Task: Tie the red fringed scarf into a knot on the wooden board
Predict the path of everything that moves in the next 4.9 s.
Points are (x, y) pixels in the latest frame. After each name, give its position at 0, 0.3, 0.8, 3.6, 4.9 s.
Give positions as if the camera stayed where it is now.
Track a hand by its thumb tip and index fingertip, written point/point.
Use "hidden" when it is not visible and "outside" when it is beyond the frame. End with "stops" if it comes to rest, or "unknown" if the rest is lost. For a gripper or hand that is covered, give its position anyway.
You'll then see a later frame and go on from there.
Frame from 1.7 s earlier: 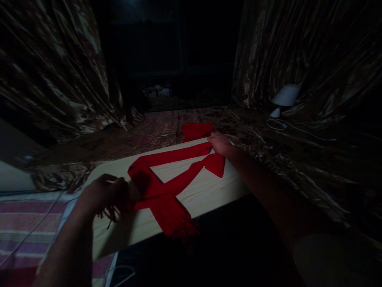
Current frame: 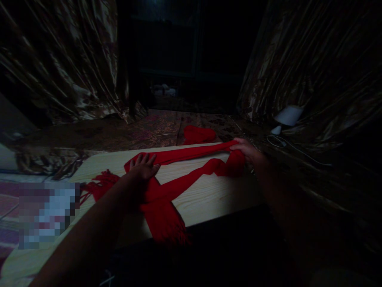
red fringed scarf: (167, 191) (168, 191) (167, 191) (173, 181) (167, 190)
left hand: (160, 164)/(154, 155) (159, 164)/(154, 155) (160, 164)/(154, 155) (169, 188)/(170, 184) (163, 187)/(161, 191)
right hand: (229, 149)/(227, 146) (223, 150)/(226, 149) (222, 154)/(218, 151) (214, 154)/(211, 150) (213, 143)/(207, 140)

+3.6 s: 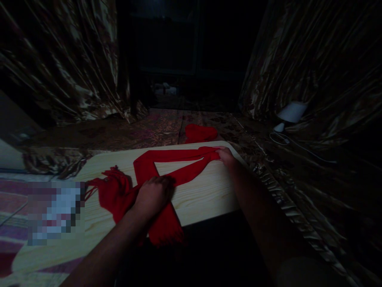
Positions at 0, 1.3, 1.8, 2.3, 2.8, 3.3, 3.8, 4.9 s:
red fringed scarf: (175, 179) (169, 189) (164, 189) (166, 187) (163, 186) (161, 186) (171, 180) (171, 180)
left hand: (170, 186)/(172, 182) (165, 185)/(163, 189) (158, 172)/(156, 174) (162, 159)/(158, 159) (150, 159)/(148, 159) stops
right hand: (215, 152)/(212, 149) (214, 141)/(208, 138) (217, 149)/(214, 148) (219, 152)/(216, 149) (217, 150)/(215, 146) (158, 242)/(152, 220) (187, 207)/(189, 199) (174, 209)/(175, 184)

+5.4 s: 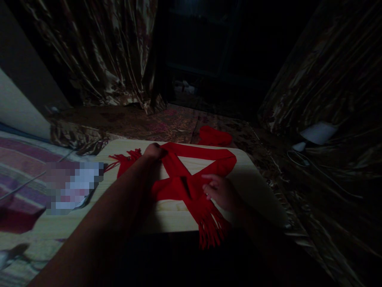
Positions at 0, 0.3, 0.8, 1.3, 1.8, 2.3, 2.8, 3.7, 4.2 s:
left hand: (165, 151)/(162, 151) (168, 151)/(164, 144) (165, 151)/(167, 148) (167, 149)/(168, 145) (179, 156)/(176, 144) (179, 159)/(176, 147) (181, 182)/(180, 175) (179, 187)/(185, 176) (178, 184)/(178, 178)
right hand: (203, 185)/(200, 177) (230, 160)/(230, 146) (234, 159)/(228, 154) (229, 151)/(228, 150) (216, 156)/(222, 149) (217, 158)/(223, 151) (205, 175)/(200, 175) (206, 182)/(202, 179) (204, 189)/(199, 183)

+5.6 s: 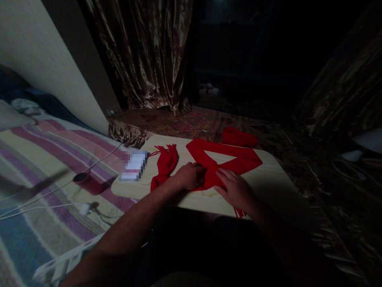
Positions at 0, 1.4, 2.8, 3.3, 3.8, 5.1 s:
red fringed scarf: (208, 171) (222, 168) (226, 167) (222, 169) (225, 174) (224, 175)
left hand: (203, 181)/(206, 172) (216, 166)/(220, 171) (225, 162)/(226, 158) (219, 164)/(222, 159) (220, 169)/(226, 164) (220, 174)/(219, 170)
right hand: (216, 186)/(216, 174) (221, 175)/(217, 173) (222, 176)/(214, 170) (228, 184)/(222, 177) (278, 190)/(270, 185) (299, 180)/(299, 181)

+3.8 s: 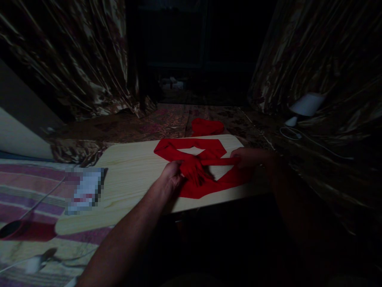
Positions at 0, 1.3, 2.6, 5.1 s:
left hand: (188, 164)/(193, 157) (189, 168)/(186, 165) (183, 170)/(182, 170) unknown
right hand: (240, 167)/(235, 165) (255, 153)/(255, 154) (187, 182)/(194, 165) (208, 151)/(209, 150)

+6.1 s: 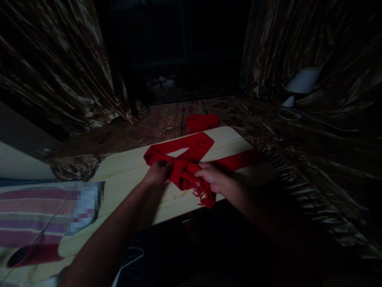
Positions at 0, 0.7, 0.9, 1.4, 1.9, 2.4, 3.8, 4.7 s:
left hand: (173, 162)/(170, 170) (175, 171)/(172, 161) (175, 173)/(169, 162) (158, 159)/(156, 158) (149, 158)/(150, 158) (149, 159)/(147, 158) (178, 171)/(177, 160) (180, 175)/(181, 163)
right hand: (192, 177)/(188, 169) (205, 173)/(205, 169) (203, 178)/(200, 168) (202, 148)/(200, 145) (202, 140)/(200, 134) (197, 148)/(195, 144) (189, 161)/(186, 163) (238, 162)/(235, 154)

